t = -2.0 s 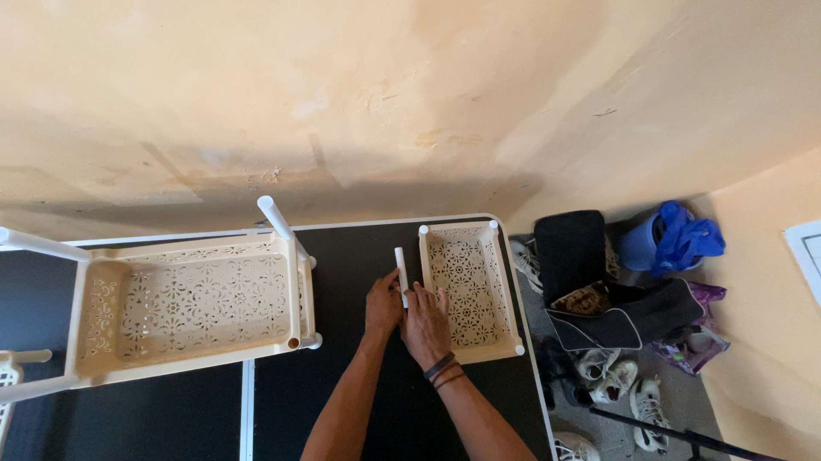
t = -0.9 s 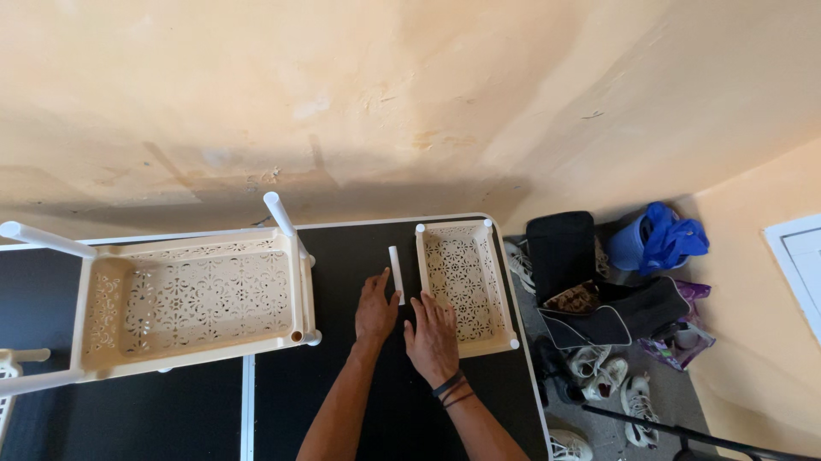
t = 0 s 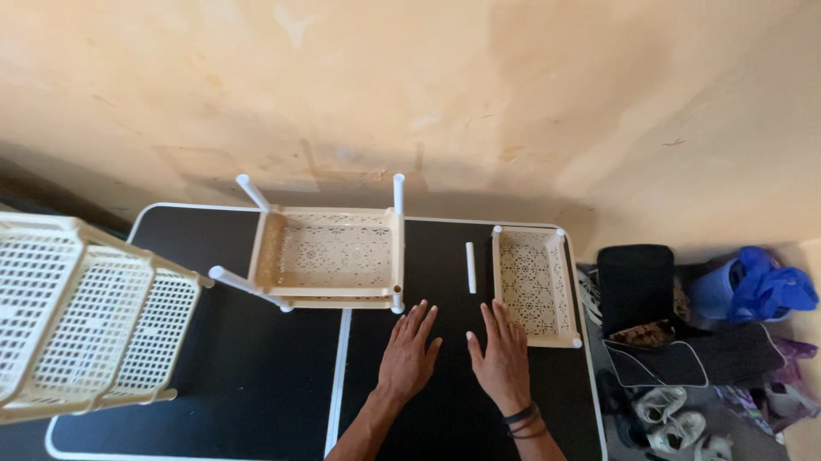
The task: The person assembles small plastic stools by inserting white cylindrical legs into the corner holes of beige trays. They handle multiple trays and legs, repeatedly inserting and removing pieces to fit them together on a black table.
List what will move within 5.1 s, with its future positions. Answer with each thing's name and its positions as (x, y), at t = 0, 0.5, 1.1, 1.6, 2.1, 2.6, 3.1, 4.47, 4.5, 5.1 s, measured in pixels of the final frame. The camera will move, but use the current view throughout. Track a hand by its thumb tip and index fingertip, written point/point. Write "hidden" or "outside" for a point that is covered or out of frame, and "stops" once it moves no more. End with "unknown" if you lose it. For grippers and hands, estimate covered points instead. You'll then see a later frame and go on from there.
white cylindrical leg: (235, 280) (235, 280) (235, 280) (235, 280) (247, 288) (244, 289) (247, 286) (200, 372) (199, 372) (207, 360)
left hand: (440, 340)/(432, 308) (374, 337)/(364, 302) (264, 331)/(249, 299) (276, 310)/(269, 285) (284, 302)/(286, 284) (281, 298)/(284, 286) (283, 299)/(287, 285) (260, 410)/(279, 399) (260, 411)/(279, 400) (235, 386)/(251, 374)
right hand: (468, 334)/(487, 304) (410, 331)/(427, 294) (282, 328)/(297, 288) (285, 308)/(300, 278) (280, 296)/(291, 288) (280, 294)/(293, 283) (279, 294)/(291, 285) (269, 342)/(293, 297) (268, 343)/(291, 298) (304, 325)/(319, 298)

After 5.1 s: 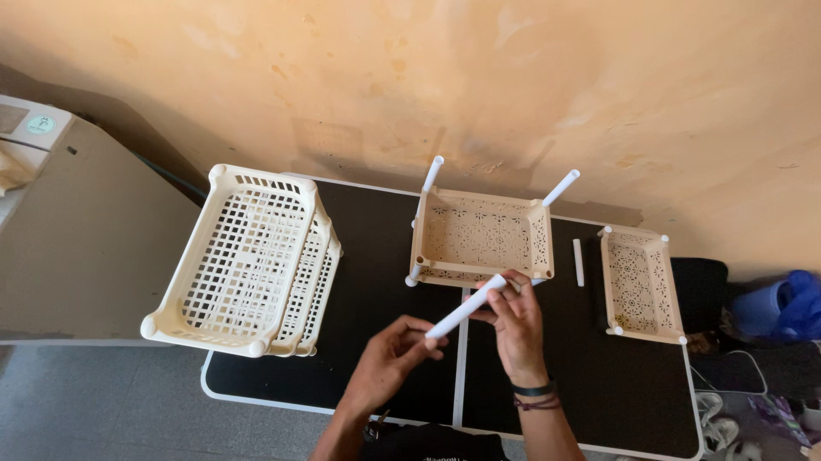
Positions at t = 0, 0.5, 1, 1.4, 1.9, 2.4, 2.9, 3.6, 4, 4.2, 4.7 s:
white cylindrical leg: (466, 309) (466, 315) (468, 314) (471, 314) (467, 312) (468, 305) (469, 309) (467, 301) (467, 288) stops
left hand: (430, 341)/(434, 333) (423, 314)/(425, 302) (426, 315)/(428, 303) (428, 314)/(431, 304) (425, 312)/(431, 300) (424, 304)/(427, 298) (420, 281)/(420, 317) (432, 292)/(433, 294) (426, 291)/(433, 277) (421, 288)/(431, 277) (417, 286)/(424, 275)
right hand: (494, 293)/(497, 270) (498, 326)/(495, 312) (501, 326)/(498, 311) (505, 325)/(501, 309) (498, 329)/(496, 314) (510, 316)/(505, 304) (512, 316)/(501, 306) (501, 314)/(498, 304) (507, 302)/(503, 288) stops

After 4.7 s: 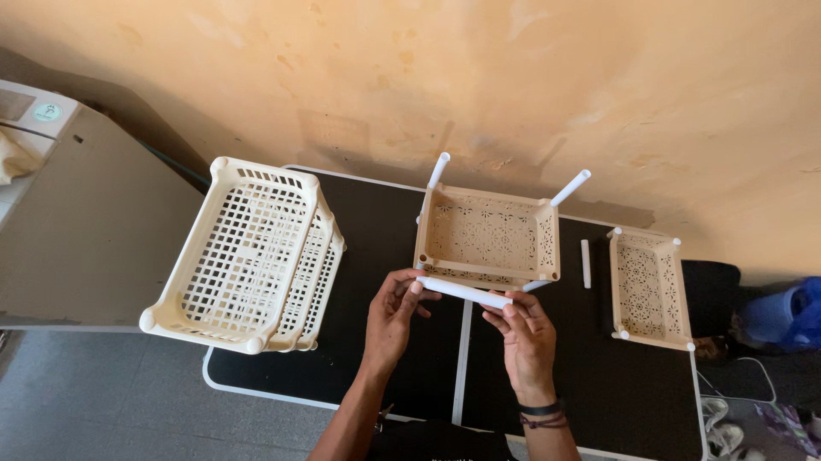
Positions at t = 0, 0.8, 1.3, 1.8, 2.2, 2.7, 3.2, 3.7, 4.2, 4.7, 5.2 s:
white cylindrical leg: (464, 292) (480, 318) (491, 328) (476, 310) (475, 316) (484, 294) (486, 300) (484, 312) (470, 324) (472, 309) (490, 333)
left hand: (418, 284)/(425, 272) (483, 350)/(485, 329) (497, 373)/(504, 361) (486, 268)/(487, 264) (482, 274)/(482, 283) (448, 290)/(450, 277) (444, 306)/(448, 293) (440, 298)/(449, 292) (470, 286)/(486, 283) (472, 264)/(484, 254) (521, 399)/(523, 358)
right hand: (509, 307)/(505, 293) (489, 301)/(472, 293) (495, 289)/(474, 294) (484, 348)/(463, 344) (484, 348)/(464, 343) (519, 313)/(515, 301) (530, 309)/(526, 293) (511, 334)/(516, 312) (471, 357)/(475, 336) (481, 339)/(464, 332) (498, 309)/(474, 299)

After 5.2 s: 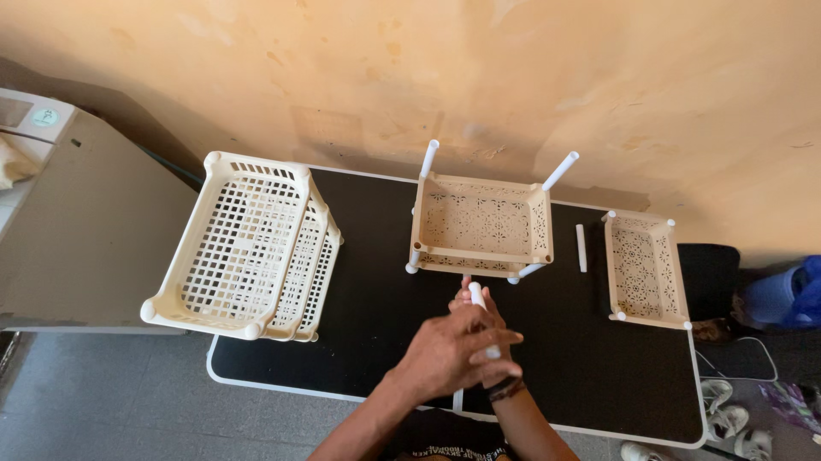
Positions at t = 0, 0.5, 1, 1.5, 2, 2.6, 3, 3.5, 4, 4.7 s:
white cylindrical leg: (484, 316) (485, 306) (479, 299) (474, 301) (468, 297) (486, 297) (499, 315) (489, 304) (528, 319) (620, 305)
left hand: (514, 377)/(515, 337) (470, 333)/(480, 355) (440, 322)/(445, 325) (431, 301)/(433, 289) (428, 291)/(431, 281) (479, 288)/(482, 273) (498, 364)/(507, 354) (477, 354)/(476, 333) (527, 346)/(526, 342) (614, 323)/(613, 322)
right hand: (492, 294)/(468, 285) (497, 268)/(477, 258) (514, 285)/(510, 267) (511, 314)/(511, 296) (507, 313)/(504, 298) (499, 321)/(494, 309) (504, 282)/(492, 270) (510, 270)/(500, 258) (541, 286)/(536, 273) (633, 280)/(621, 264)

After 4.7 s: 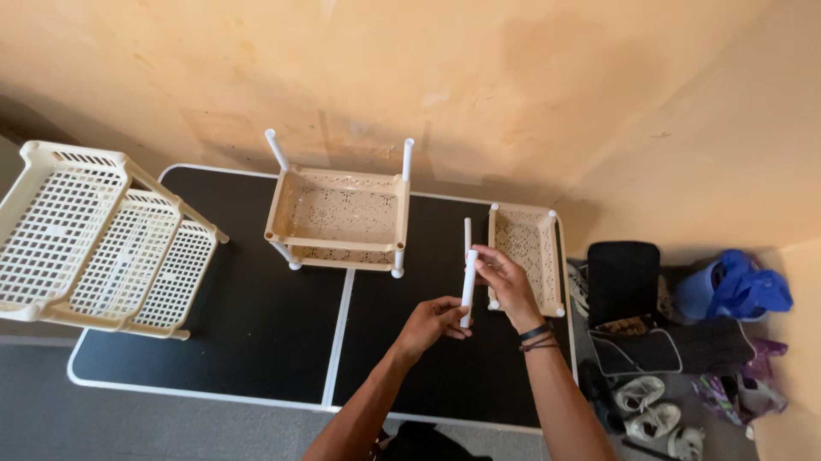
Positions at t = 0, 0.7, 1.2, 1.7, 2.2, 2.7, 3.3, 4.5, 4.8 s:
white cylindrical leg: (468, 288) (460, 254) (454, 251) (456, 252) (462, 243) stops
beige two-tier plastic tray rack: (341, 215) (341, 215) (341, 215) (341, 215) (341, 215) (341, 215) (341, 215) (346, 265) (339, 271)
left hand: (463, 306)/(470, 306) (463, 270)/(458, 270) (458, 265)/(453, 268) (460, 266)/(450, 262) (467, 249)/(457, 234) (417, 238)/(400, 210) (314, 243)/(299, 216) (290, 290)/(279, 254) (288, 281)/(270, 256)
right hand: (478, 263)/(473, 249) (469, 228)/(463, 227) (464, 236)/(454, 228) (462, 240)/(458, 228) (474, 236)/(488, 208) (450, 238)/(472, 202) (355, 244)/(377, 211) (355, 313)/(348, 302) (337, 320)/(344, 298)

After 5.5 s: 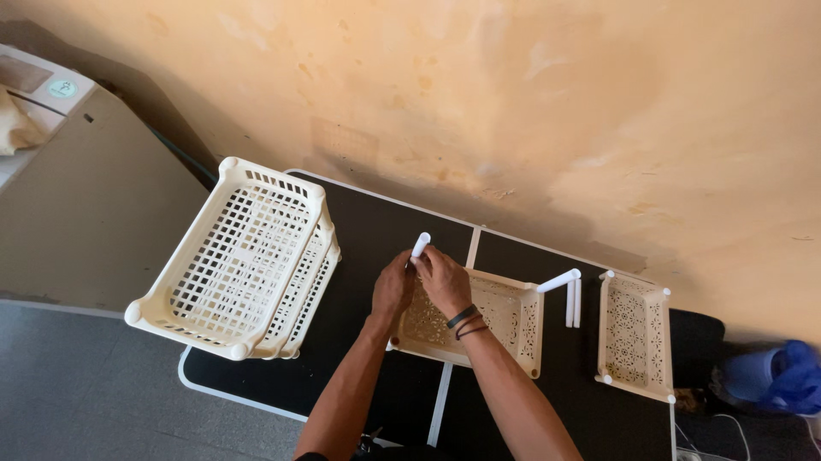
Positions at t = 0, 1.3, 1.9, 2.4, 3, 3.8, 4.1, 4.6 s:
white cylindrical leg: (419, 247) (485, 328) (495, 338) (493, 333) (495, 334) (494, 328) (506, 319) (504, 313)
left hand: (413, 265)/(415, 249) (475, 367)/(471, 374) (480, 371)/(494, 384) (469, 360)/(486, 368) (489, 283)/(507, 285) (484, 285)/(493, 290) (461, 296)/(466, 292) (458, 302)/(459, 295)
right hand: (414, 260)/(422, 253) (494, 300)/(493, 281) (499, 304)/(494, 288) (502, 302)/(493, 283) (486, 364)/(483, 357) (494, 359)/(490, 352) (530, 336)/(529, 325) (534, 327)/(533, 313)

